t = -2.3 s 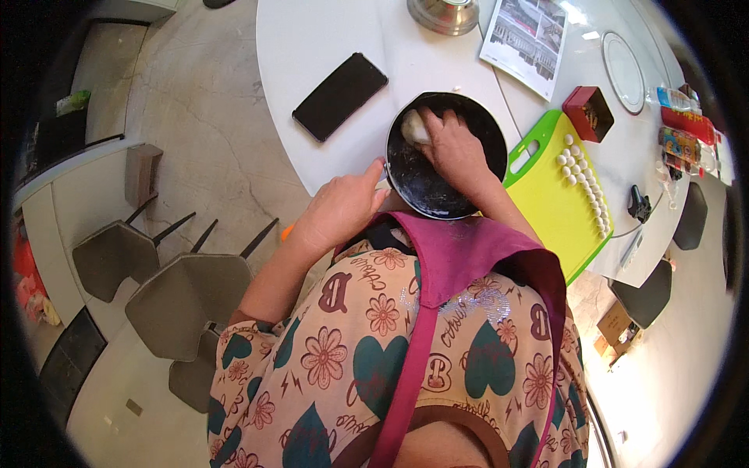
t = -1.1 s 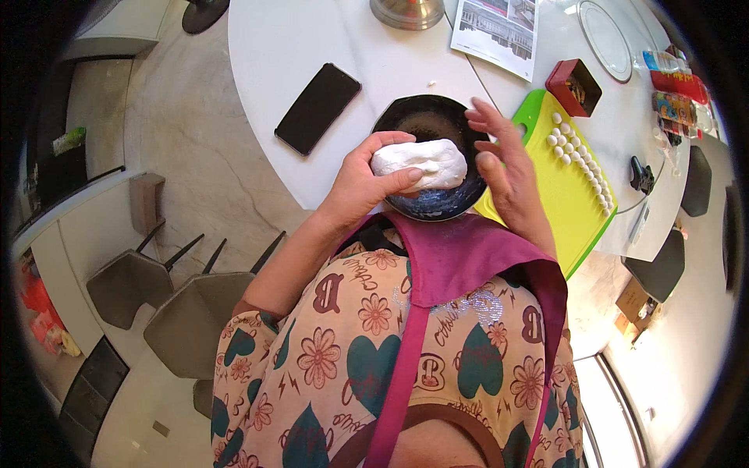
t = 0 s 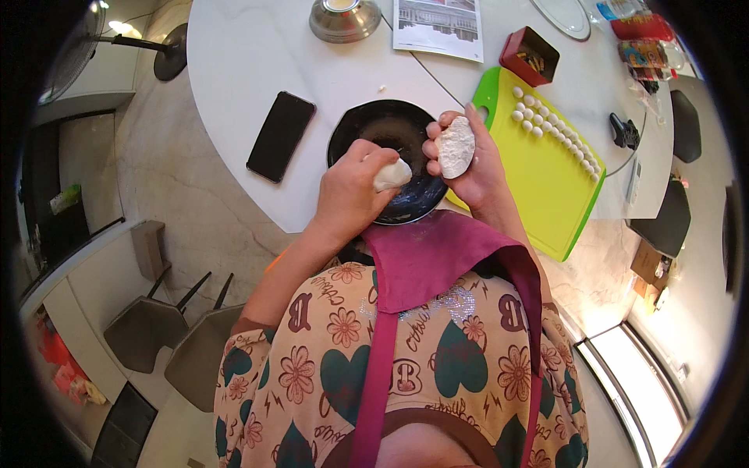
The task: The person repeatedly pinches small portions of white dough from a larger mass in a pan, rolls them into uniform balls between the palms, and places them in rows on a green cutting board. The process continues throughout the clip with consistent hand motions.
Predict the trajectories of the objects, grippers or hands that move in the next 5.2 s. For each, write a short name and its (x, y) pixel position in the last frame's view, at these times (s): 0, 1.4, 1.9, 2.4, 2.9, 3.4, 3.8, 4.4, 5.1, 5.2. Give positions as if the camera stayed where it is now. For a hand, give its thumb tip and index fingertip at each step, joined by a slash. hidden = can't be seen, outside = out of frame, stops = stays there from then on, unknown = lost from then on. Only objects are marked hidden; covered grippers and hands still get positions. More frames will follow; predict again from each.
large white dough lump: (392, 175) (454, 210) stops
white dough portion: (455, 147) (506, 177) (523, 161) (509, 154) (435, 160) (463, 145) (486, 132) (510, 134) (535, 136) (545, 150)
left hand: (392, 186)/(393, 157) (387, 168)/(387, 154) (457, 149)/(454, 144) (504, 130)/(523, 134) (419, 99)/(434, 140) (433, 105)/(466, 106) (476, 106)/(507, 113) (515, 113)/(536, 133) (540, 120)/(555, 128) (542, 122)/(556, 131)
right hand: (476, 104)/(448, 121) (523, 134)/(493, 148) (537, 135)/(515, 150) (531, 142)/(543, 121) (528, 143)/(519, 138) (443, 144)/(454, 107) (481, 125)/(499, 94) (512, 132)/(532, 107) (526, 131)/(550, 111) (542, 145)/(568, 120)

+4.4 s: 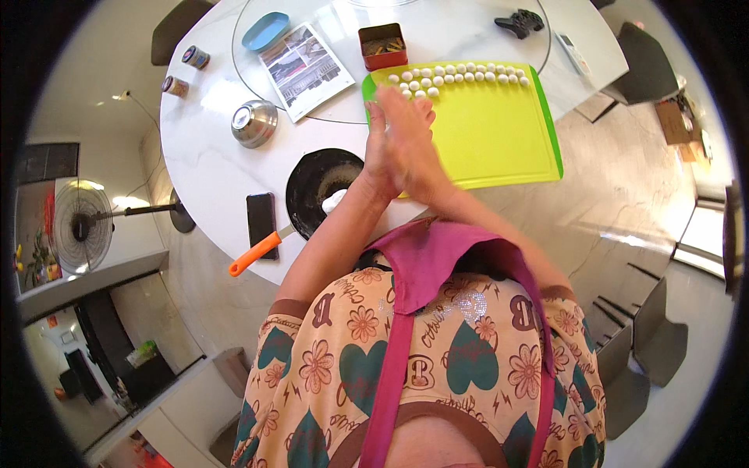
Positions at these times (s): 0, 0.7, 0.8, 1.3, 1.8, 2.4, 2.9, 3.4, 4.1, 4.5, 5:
white dough portion: (386, 121) (406, 106) (417, 109) (432, 149) (437, 151) (422, 154) (420, 158) (418, 154) (419, 145) (419, 151) (422, 138)
left hand: (361, 107)/(418, 102) (373, 95)/(424, 85) (376, 95)/(427, 87) (419, 117)/(442, 124) (443, 144)/(440, 147) (431, 142)/(432, 135) (431, 144)/(433, 140) (423, 146)/(423, 139) (419, 142)/(422, 134) (425, 145)/(426, 139) (417, 138)/(420, 133)
right hand: (380, 119)/(390, 89) (394, 109)/(411, 78) (406, 108)/(420, 71) (460, 105)/(451, 89) (452, 146)/(446, 134) (475, 140)/(471, 118) (458, 140)/(454, 132) (452, 149)/(445, 125) (499, 131)/(493, 115) (436, 150)/(433, 134) (518, 148)/(514, 131)

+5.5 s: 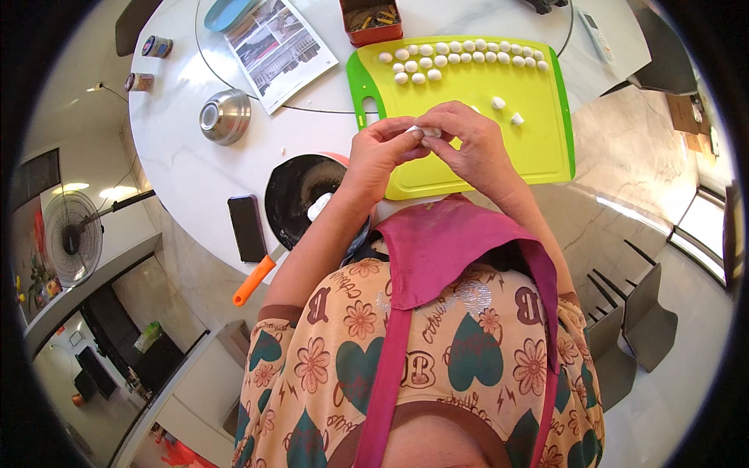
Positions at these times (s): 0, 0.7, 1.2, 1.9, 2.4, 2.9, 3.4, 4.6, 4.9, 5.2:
white dough portion: (420, 132) (405, 127) (406, 130) (410, 133) (403, 148) hidden hidden (373, 178) (259, 194) (268, 219)
left hand: (417, 131)/(419, 123) (404, 129)/(403, 119) (408, 131)/(408, 123) (408, 132)/(408, 123) (388, 112)/(408, 118) (398, 107)/(433, 91) (397, 106)/(428, 93) (370, 173)/(389, 125) (252, 186)/(241, 152) (260, 210)/(247, 181)
right hand: (428, 140)/(424, 122) (452, 142)/(444, 127) (436, 128)/(433, 113) (419, 142)/(412, 122) (411, 155)/(417, 141) (370, 170)/(346, 129) (380, 158)/(349, 120) (391, 155)/(386, 146) (334, 201)/(334, 194) (330, 209)/(332, 206)

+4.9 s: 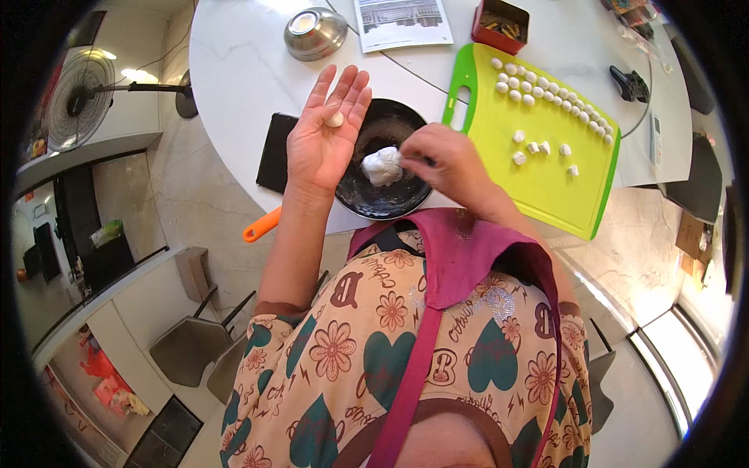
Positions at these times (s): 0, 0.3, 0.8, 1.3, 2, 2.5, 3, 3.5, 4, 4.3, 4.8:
large white dough lump: (382, 166) (379, 169) (410, 176) stops
white dough portion: (335, 118) (328, 147) (370, 139) (408, 140) (452, 143) hidden hidden hidden hidden hidden hidden
small white dough piece: (573, 171) (573, 171) (573, 171) (573, 171) (488, 163) hidden hidden hidden hidden hidden hidden
left hand: (336, 105)/(336, 69) (326, 134)/(324, 100) (353, 105)/(383, 85) (469, 123)/(504, 133) (455, 110)/(480, 122) (485, 122)/(523, 132) (457, 108)/(502, 118) (471, 118)/(504, 114) (461, 107)/(506, 119) (449, 104)/(498, 112) (462, 97)/(506, 105)
right hand: (407, 161)/(411, 155) (387, 168)/(390, 166) (384, 148)/(384, 117) (422, 144)/(424, 96) (483, 169)/(496, 155) (416, 174)/(415, 123) (431, 166)/(435, 114) (444, 144)/(451, 91) (405, 188)/(397, 126) (403, 190)/(398, 124) (420, 166)/(421, 107)

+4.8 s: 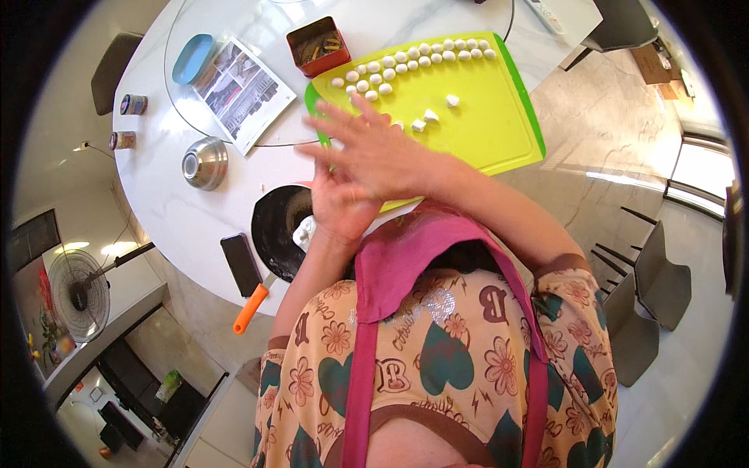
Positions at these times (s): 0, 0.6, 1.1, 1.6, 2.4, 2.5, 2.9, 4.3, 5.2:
white dough portion: hidden (371, 177) (364, 161) (358, 148) hidden hidden hidden hidden (360, 144)
small white dough piece: hidden hidden hidden (364, 150) hidden hidden hidden hidden (405, 83)
left hand: (316, 139)/(362, 108) (356, 143)/(384, 124) (323, 135)/(377, 109) (353, 143)/(356, 123) (336, 145)/(376, 123) (320, 149)/(372, 119) (330, 142)/(374, 118) (350, 121)/(359, 121) (323, 139)/(360, 124)
right hand: (319, 218)/(290, 174) (320, 168)/(289, 115) (319, 256)/(275, 217) (368, 143)/(365, 114) (326, 209)/(299, 163) (317, 226)/(287, 184) (324, 200)/(289, 166) (335, 237)/(296, 203) (407, 90)/(409, 78)

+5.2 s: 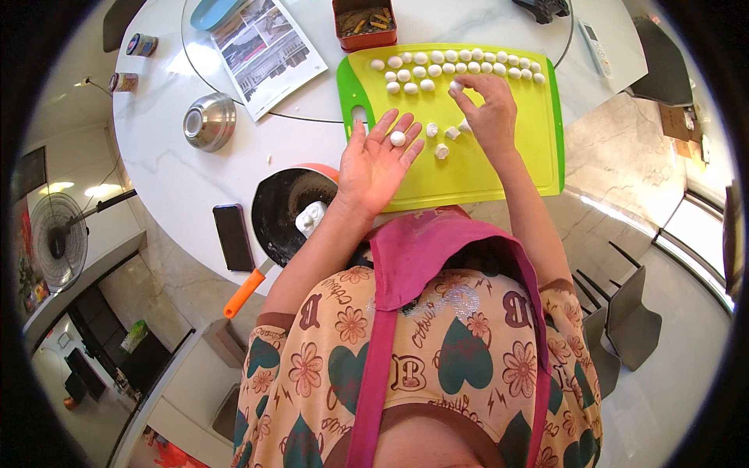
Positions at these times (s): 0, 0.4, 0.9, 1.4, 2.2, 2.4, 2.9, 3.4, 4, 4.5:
white dough portion: (398, 138) (417, 120) (438, 100) (457, 84) stops
small white dough piece: (465, 126) (465, 126) (465, 126) (465, 126) (443, 142) (425, 156) (392, 138) hidden hidden hidden
right hand: (454, 92)/(460, 82) (443, 91)/(448, 83) (406, 154)/(400, 142) (457, 87)/(462, 80) (447, 145)/(449, 136) (429, 162)/(429, 147) (446, 141)/(448, 129) (360, 182)/(346, 139) (375, 172)/(350, 129) (350, 193)/(317, 153)

